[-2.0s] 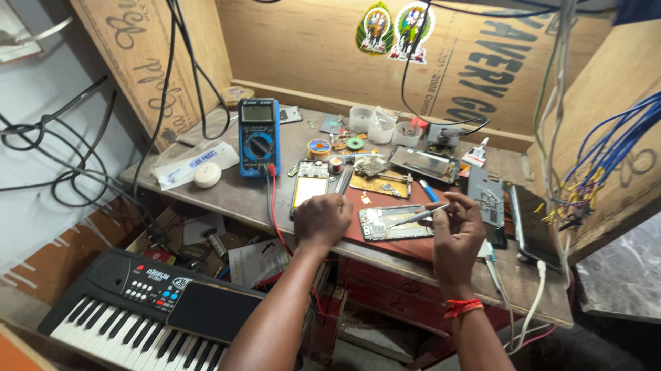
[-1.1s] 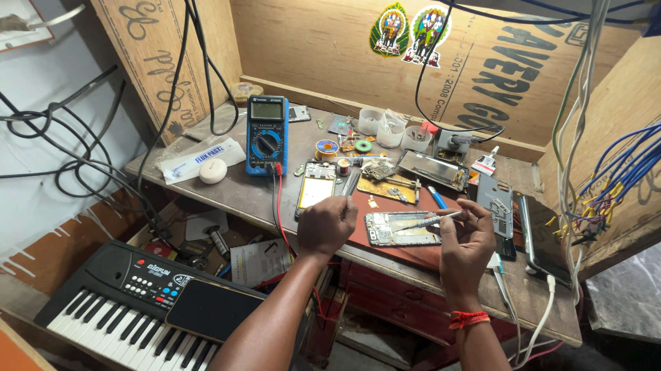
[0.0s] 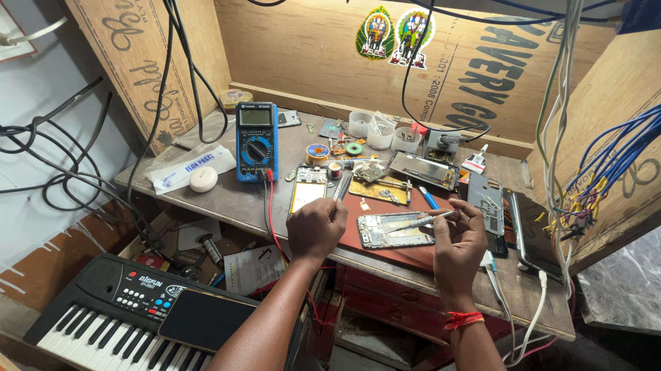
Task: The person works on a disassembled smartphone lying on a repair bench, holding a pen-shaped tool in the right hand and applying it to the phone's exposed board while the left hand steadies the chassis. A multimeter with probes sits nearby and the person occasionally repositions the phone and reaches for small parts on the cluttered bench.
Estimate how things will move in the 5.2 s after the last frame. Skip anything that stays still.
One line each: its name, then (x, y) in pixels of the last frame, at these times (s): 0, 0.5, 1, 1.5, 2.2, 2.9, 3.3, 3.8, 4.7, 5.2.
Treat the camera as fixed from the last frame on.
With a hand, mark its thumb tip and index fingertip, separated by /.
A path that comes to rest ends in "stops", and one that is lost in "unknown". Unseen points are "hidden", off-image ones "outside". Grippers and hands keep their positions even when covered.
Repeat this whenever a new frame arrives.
silver precision screwdriver: (421, 222) (422, 221) (422, 222) (415, 225) (408, 229) stops
right hand: (439, 217)/(450, 202) (440, 216)/(452, 202) (441, 217)/(452, 202) (432, 220)/(441, 206) (423, 223)/(429, 210) (423, 224)/(430, 208) (422, 225)/(430, 208) (422, 225)/(430, 210) stops

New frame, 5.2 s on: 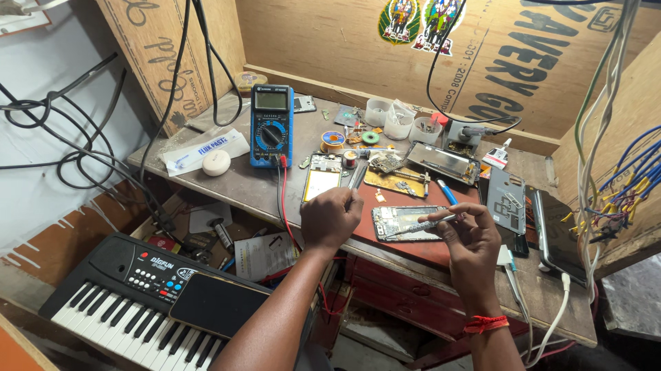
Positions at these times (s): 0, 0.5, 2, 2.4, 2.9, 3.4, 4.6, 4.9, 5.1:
left hand: (355, 193)/(348, 208) (356, 191)/(348, 207) (355, 192)/(348, 206) (355, 192)/(348, 205) (356, 192)/(349, 206) (356, 192)/(349, 206) (385, 220)/(355, 221) stops

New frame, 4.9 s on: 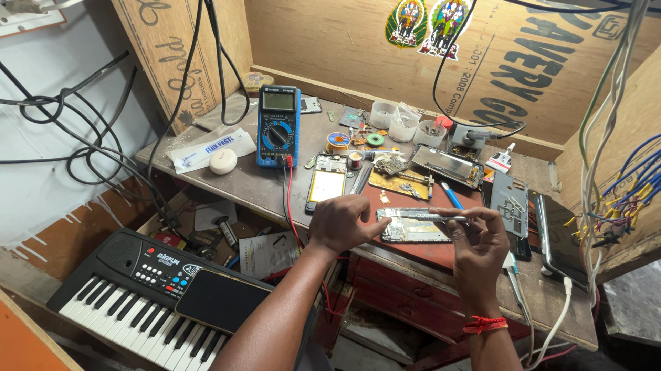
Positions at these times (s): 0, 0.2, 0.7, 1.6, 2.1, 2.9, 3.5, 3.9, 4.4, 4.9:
silver precision screwdriver: (432, 217) (432, 218) (433, 219) (427, 226) (428, 225) (425, 229) stops
left hand: (387, 221)/(359, 222) (387, 221)/(359, 222) (386, 221)/(359, 222) (371, 200)/(357, 214) stops
right hand: (450, 222)/(461, 213) (451, 221)/(461, 213) (453, 222)/(464, 214) (446, 223)/(455, 206) (444, 222)/(456, 206) (439, 226)/(460, 214) (434, 229)/(454, 218) stops

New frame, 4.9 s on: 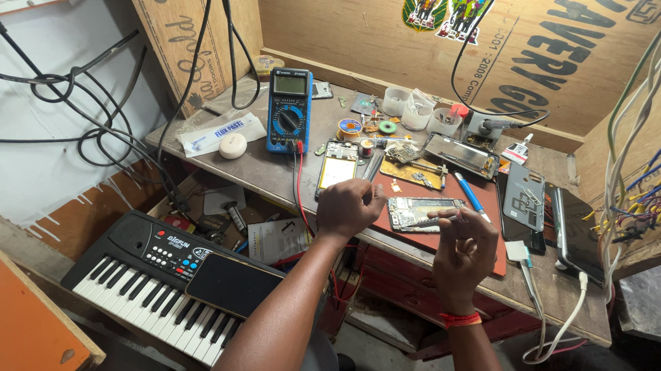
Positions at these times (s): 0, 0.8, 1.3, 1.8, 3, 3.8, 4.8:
silver precision screwdriver: (432, 222) (447, 215) (450, 214) stops
left hand: (379, 187)/(367, 202) (401, 217)/(369, 212) (400, 217)/(369, 214) (400, 217)/(369, 214) (402, 216)/(370, 214) stops
right hand: (443, 219)/(462, 212) (464, 214)/(489, 206) (470, 213)/(492, 208) stops

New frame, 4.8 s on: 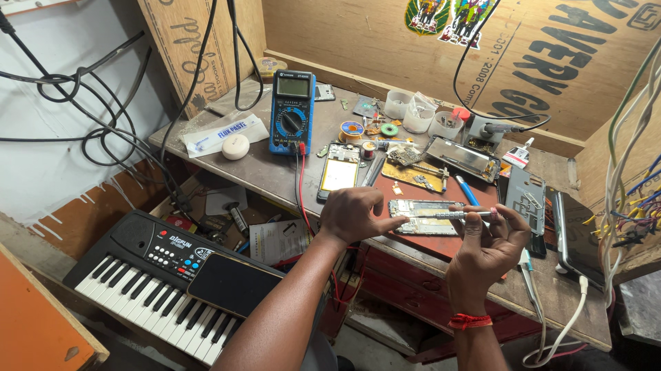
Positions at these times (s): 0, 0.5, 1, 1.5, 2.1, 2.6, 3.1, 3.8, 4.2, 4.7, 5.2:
silver precision screwdriver: (454, 214) (454, 214) (455, 215) (443, 221) (439, 223) (437, 222) (436, 222) (428, 223) (424, 224) (416, 217) (415, 214)
left hand: (406, 221)/(371, 215) (405, 221)/(371, 214) (406, 222)/(372, 214) (385, 200)/(374, 209) stops
right hand: (472, 213)/(495, 208) (472, 213)/(496, 208) (472, 212)/(495, 208) (462, 218)/(484, 210) (453, 219)/(474, 211) (453, 220)/(474, 211) (450, 220)/(472, 212) (435, 226)/(456, 213) (421, 229)/(446, 217) (412, 219)/(429, 207) (402, 216)/(424, 200)

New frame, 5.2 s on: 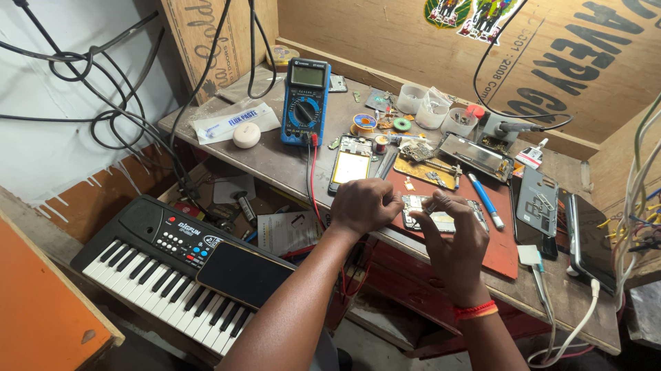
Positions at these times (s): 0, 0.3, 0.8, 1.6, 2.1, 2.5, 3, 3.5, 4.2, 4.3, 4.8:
silver precision screwdriver: (427, 211) (427, 214) (430, 210) (429, 209) (424, 206) (424, 205) (426, 201) (426, 205) (424, 208) (425, 207) (494, 196)
left hand: (398, 194)/(384, 204) (399, 194)/(385, 204) (407, 201)/(385, 203) (410, 202)/(385, 203) (409, 201)/(384, 204) (407, 200)/(384, 204) (396, 192)/(384, 201) (395, 192)/(384, 200) (396, 191)/(385, 200) (394, 188)/(385, 196) (380, 178)/(384, 165)
right hand: (413, 212)/(436, 197) (422, 209)/(439, 199) (429, 212)/(442, 192) (431, 206)/(449, 188) (422, 208)/(432, 186) (418, 200)/(436, 184) (420, 200)/(437, 180) (418, 200)/(441, 185) (421, 200)/(437, 180) (423, 200)/(440, 179) (494, 190)/(532, 189)

